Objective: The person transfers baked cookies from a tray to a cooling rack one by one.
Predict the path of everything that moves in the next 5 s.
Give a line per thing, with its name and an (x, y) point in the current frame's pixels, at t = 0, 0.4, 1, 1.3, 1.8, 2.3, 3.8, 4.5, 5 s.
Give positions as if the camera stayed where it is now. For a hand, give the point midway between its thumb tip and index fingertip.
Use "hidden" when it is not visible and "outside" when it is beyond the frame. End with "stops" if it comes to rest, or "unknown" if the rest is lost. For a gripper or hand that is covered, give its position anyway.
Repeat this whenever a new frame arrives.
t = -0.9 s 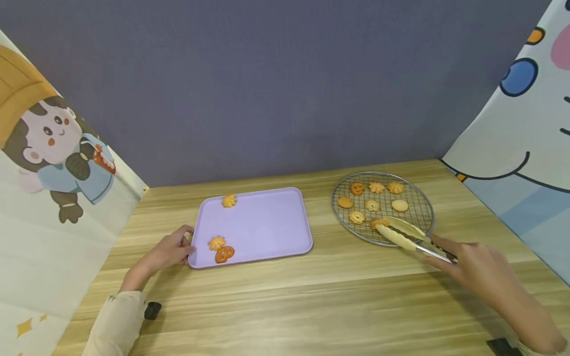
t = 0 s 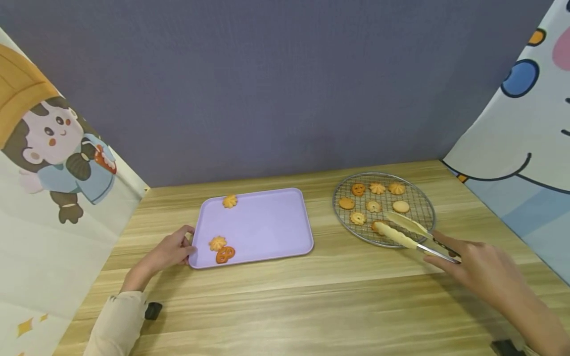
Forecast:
metal tongs with cream tips: (421, 239) (405, 238) (366, 236) (333, 237) (280, 241) (255, 243) (280, 222) (317, 239) (356, 244)
pretzel-shaped cookie: (225, 255) (225, 255) (225, 255) (225, 255) (225, 255) (225, 255) (250, 216) (278, 231) (314, 228)
right hand: (433, 248) (415, 246) (374, 241) (340, 242) (284, 246) (259, 248) (285, 229) (324, 246) (363, 250)

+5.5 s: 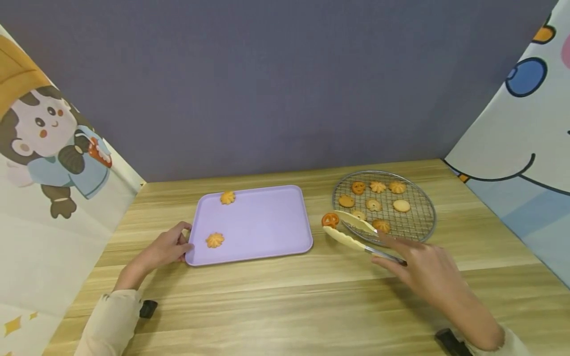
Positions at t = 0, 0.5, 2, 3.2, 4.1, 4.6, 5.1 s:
metal tongs with cream tips: (371, 241) (392, 234) (427, 232) (391, 229) (276, 231) (252, 230) (242, 232)
pretzel-shaped cookie: (330, 220) (352, 211) (392, 214) stops
right hand: (378, 250) (401, 243) (437, 240) (400, 233) (283, 234) (261, 235) (252, 244)

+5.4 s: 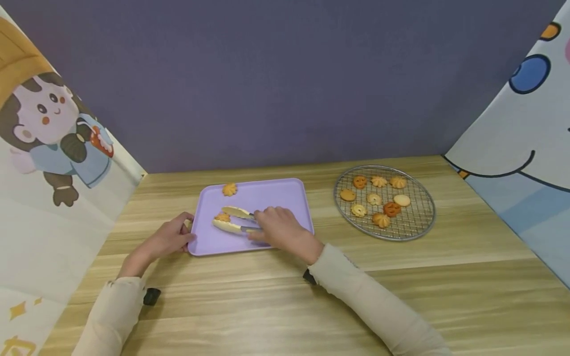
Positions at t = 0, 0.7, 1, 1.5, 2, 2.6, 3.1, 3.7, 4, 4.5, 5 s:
metal tongs with cream tips: (247, 222) (260, 217) (282, 219) (306, 225) (326, 229) (342, 233) (360, 233) (386, 222) (401, 219) (420, 216) (439, 216)
golden flower-shaped cookie: (223, 219) (233, 212) (252, 213) (274, 216) (290, 217) (305, 219) (321, 213) (352, 199) (367, 197) (388, 194) (407, 195)
right hand: (255, 234) (269, 225) (290, 225) (317, 232) (334, 235) (351, 238) (370, 238) (395, 229) (410, 227) (433, 225) (452, 225)

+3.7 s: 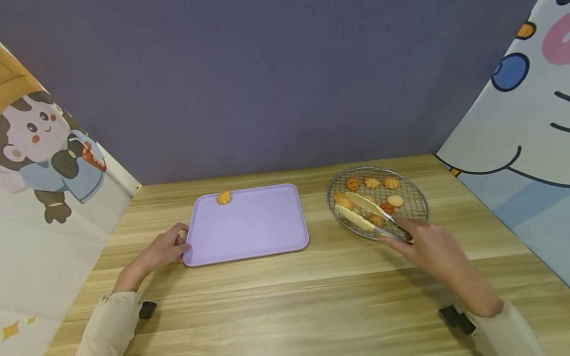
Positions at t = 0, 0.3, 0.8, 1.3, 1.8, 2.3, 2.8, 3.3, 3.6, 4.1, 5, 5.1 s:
metal tongs with cream tips: (379, 222) (394, 220) (413, 215) (431, 215) (444, 215) (442, 217) (441, 217) (427, 217) (413, 213) (369, 217) (286, 211) (282, 211)
golden flower-shaped cookie: (344, 202) (359, 199) (379, 195) (397, 195) (414, 196) (413, 200) stops
right hand: (388, 229) (403, 227) (425, 224) (444, 223) (454, 225) (453, 227) (452, 226) (440, 225) (423, 218) (378, 221) (291, 214) (288, 215)

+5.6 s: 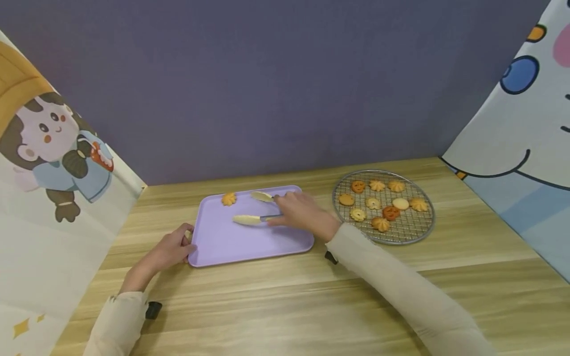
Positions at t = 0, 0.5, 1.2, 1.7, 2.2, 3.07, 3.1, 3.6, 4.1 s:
metal tongs with cream tips: (268, 210) (247, 204) (248, 206) (254, 205) (261, 209) (297, 223) (298, 223) (318, 230) (351, 236)
golden flower-shaped cookie: (229, 199) (229, 199) (228, 201) (231, 199) (234, 202) (261, 214) (262, 214) (279, 218) (310, 221)
right hand: (276, 219) (252, 208) (255, 211) (260, 209) (267, 213) (302, 228) (304, 228) (325, 236) (359, 242)

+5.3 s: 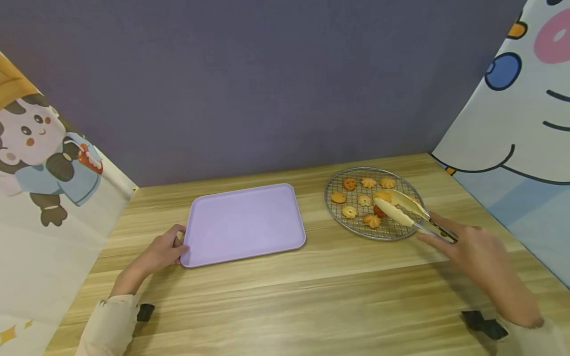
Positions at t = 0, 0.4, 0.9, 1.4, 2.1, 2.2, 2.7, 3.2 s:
metal tongs with cream tips: (418, 219) (432, 220) (436, 238) (437, 238) (410, 238) (405, 240) (365, 253) (349, 255)
golden flower-shaped cookie: (383, 197) (395, 199) (398, 217) stops
right hand: (430, 228) (445, 229) (448, 245) (450, 247) (423, 242) (417, 243) (373, 256) (358, 257)

